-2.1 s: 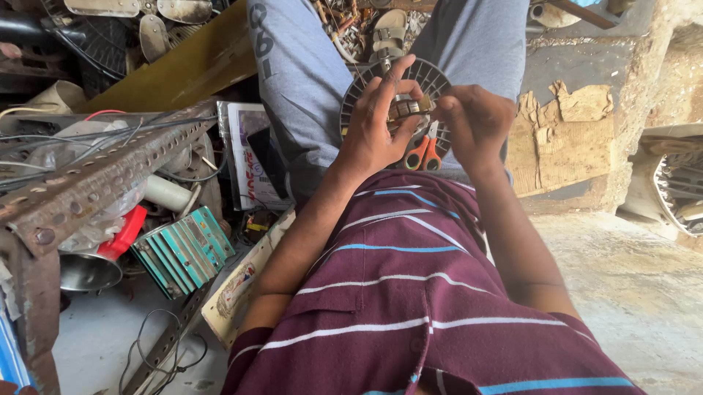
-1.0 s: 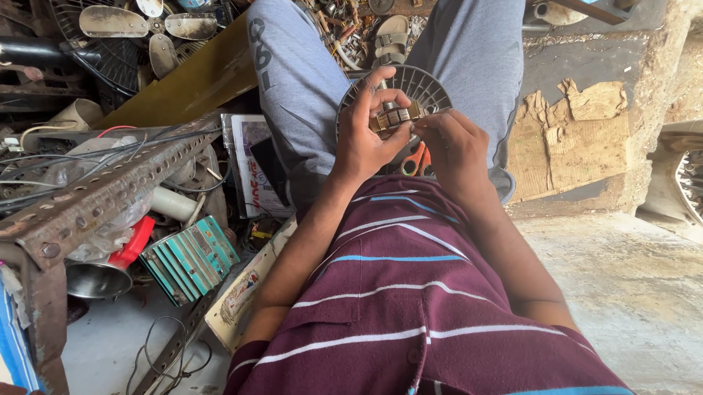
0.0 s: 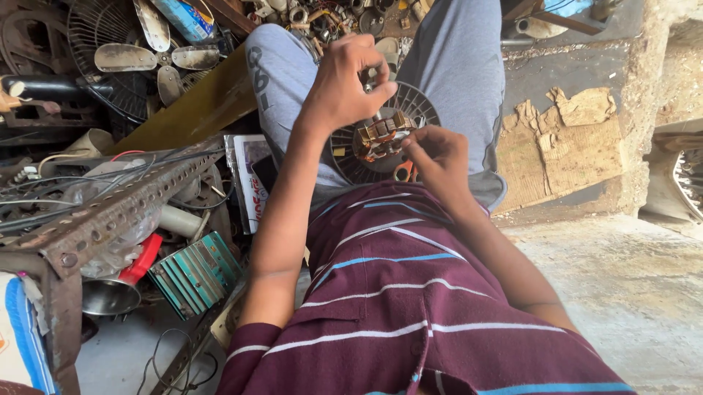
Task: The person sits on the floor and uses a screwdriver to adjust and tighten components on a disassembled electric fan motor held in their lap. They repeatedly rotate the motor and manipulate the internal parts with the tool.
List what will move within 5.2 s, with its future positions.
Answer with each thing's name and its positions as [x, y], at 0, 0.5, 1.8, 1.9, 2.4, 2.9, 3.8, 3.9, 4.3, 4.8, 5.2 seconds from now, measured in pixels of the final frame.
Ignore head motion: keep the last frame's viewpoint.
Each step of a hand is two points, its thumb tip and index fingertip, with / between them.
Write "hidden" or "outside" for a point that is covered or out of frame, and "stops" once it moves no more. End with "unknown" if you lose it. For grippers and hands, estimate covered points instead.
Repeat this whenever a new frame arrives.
fan motor stator with copper windings and shaft: [384, 133] [382, 135] [377, 143] [372, 141] stops
left hand: [389, 82]/[371, 84] [364, 78]/[358, 80] [377, 135]/[371, 123] [376, 135]/[364, 123] [376, 135]/[370, 137] stops
right hand: [407, 142]/[405, 147] [397, 150]/[398, 152] [390, 159]/[393, 140] [388, 152]/[389, 137] [384, 144]/[385, 133] stops

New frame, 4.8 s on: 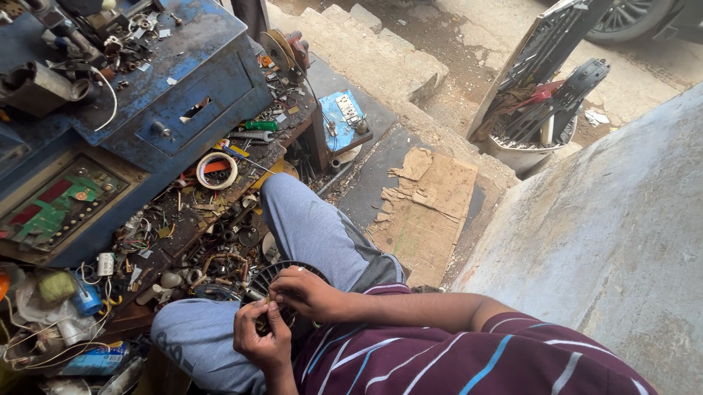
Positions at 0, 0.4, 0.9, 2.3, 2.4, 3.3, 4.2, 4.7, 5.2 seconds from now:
left hand: [271, 300]/[268, 307] [271, 301]/[268, 307] [270, 300]/[266, 306] [268, 298]/[266, 306] [269, 298]/[265, 306] [269, 299]/[265, 306] [257, 311]/[252, 299] [267, 296]/[262, 291] [236, 310]/[233, 317]
right hand: [277, 302]/[273, 295] [276, 301]/[272, 294] [276, 301]/[270, 293] [277, 298]/[270, 292] [276, 298]/[270, 292] [282, 293]/[274, 287] [259, 277]/[265, 296] [257, 285]/[267, 296] [256, 288]/[265, 300]

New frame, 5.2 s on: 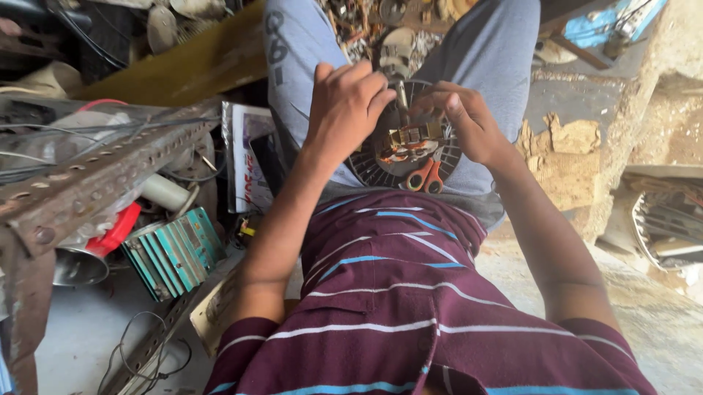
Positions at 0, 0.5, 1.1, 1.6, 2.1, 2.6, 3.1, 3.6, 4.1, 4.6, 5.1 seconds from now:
fan motor stator with copper windings and shaft: [413, 138] [419, 135] [421, 138] [424, 131] [443, 138] [424, 140] [444, 136] [433, 144] [446, 140] [429, 136] [430, 136]
left hand: [394, 90]/[382, 91] [401, 177]/[400, 183] [410, 85]/[400, 83] [417, 187]/[416, 179] [445, 130]/[438, 136] [404, 97]/[387, 102] [428, 147]/[425, 155] [408, 113]/[395, 111] [440, 135]/[435, 140] [425, 83]/[415, 79] [466, 121]/[455, 109]
right hand: [451, 100]/[413, 113] [420, 165]/[413, 155] [457, 130]/[459, 124] [436, 152]/[439, 141] [422, 160]/[429, 154] [448, 102]/[428, 118] [425, 171]/[429, 163] [455, 101]/[438, 120] [427, 169]/[430, 161] [452, 153]/[451, 153] [446, 137]/[454, 131]

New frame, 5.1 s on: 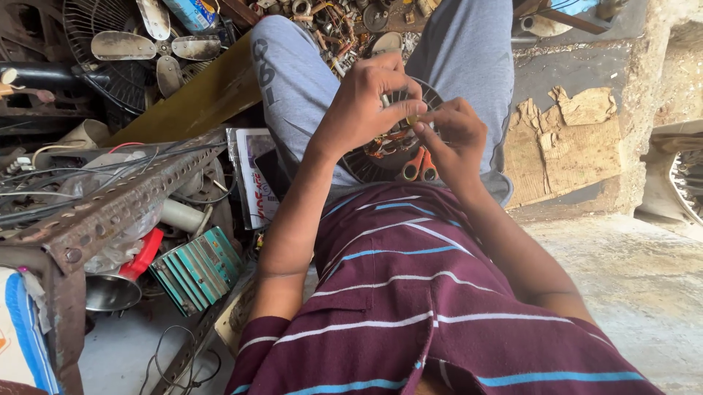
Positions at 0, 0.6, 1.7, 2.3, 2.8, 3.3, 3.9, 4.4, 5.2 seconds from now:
fan motor stator with copper windings and shaft: [397, 129] [397, 132] [399, 134] [417, 135] [400, 137] [418, 134] [397, 131] [398, 126] [401, 136]
left hand: [425, 109]/[413, 100] [374, 78]/[361, 78] [382, 89]/[363, 90] [411, 131]/[403, 138] [378, 118]/[365, 127] [412, 123]/[407, 127] [379, 74]/[368, 76] [397, 194]/[387, 196] [379, 105]/[368, 103]
right hand: [415, 129]/[421, 121] [417, 101]/[404, 110] [412, 93]/[399, 115] [405, 164]/[409, 152] [416, 86]/[399, 108] [408, 167]/[410, 158] [416, 104]/[407, 107] [403, 172]/[395, 156] [416, 88]/[401, 115]

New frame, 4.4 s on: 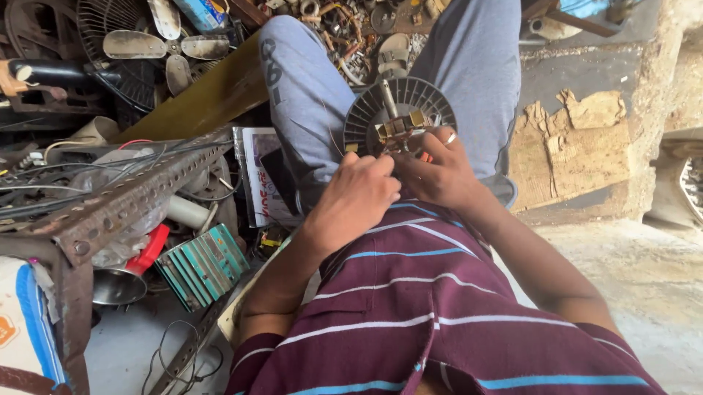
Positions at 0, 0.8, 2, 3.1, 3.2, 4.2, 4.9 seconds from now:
fan motor stator with copper windings and shaft: [401, 128] [403, 138] [401, 136] [401, 126] [402, 126] [387, 127] [378, 133]
left hand: [399, 196]/[389, 198] [382, 108]/[372, 105] [377, 95]/[366, 99] [412, 87]/[401, 86] [407, 93]/[397, 89] [395, 92]/[385, 91] [384, 98]/[378, 96]
right hand: [406, 174]/[397, 158] [419, 91]/[404, 118] [412, 98]/[402, 116] [414, 143]/[418, 144] [418, 138]/[424, 129] [415, 130]/[414, 112] [399, 117]/[396, 116]

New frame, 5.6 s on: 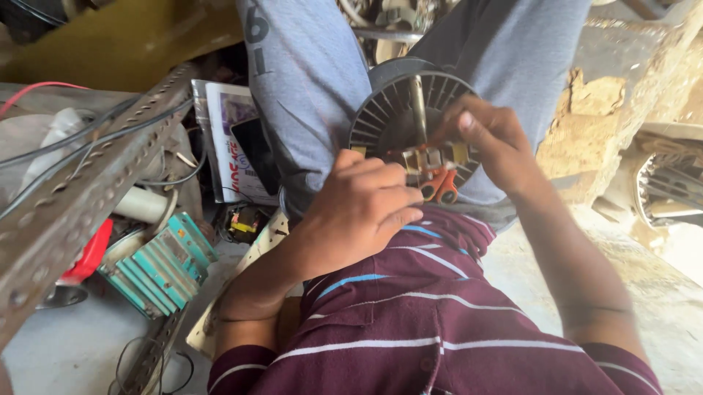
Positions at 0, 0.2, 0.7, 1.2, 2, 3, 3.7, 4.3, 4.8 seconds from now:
fan motor stator with copper windings and shaft: [428, 159] [434, 158] [451, 178] [440, 173] [431, 172] [435, 167] [451, 171] [451, 170] [466, 171]
left hand: [417, 217]/[413, 207] [419, 225]/[414, 223] [447, 227]/[435, 232] [426, 125]/[413, 121] [446, 101]/[437, 94] [434, 119]/[425, 109] [443, 238]/[432, 244] [430, 242]/[419, 244] [475, 159]/[461, 168]
right hand: [459, 121]/[441, 139] [435, 190]/[428, 179] [436, 204]/[438, 194] [482, 148]/[449, 149] [450, 191]/[456, 187] [456, 193]/[453, 190] [441, 209]/[442, 206] [435, 213]/[441, 202] [438, 189]/[441, 183]

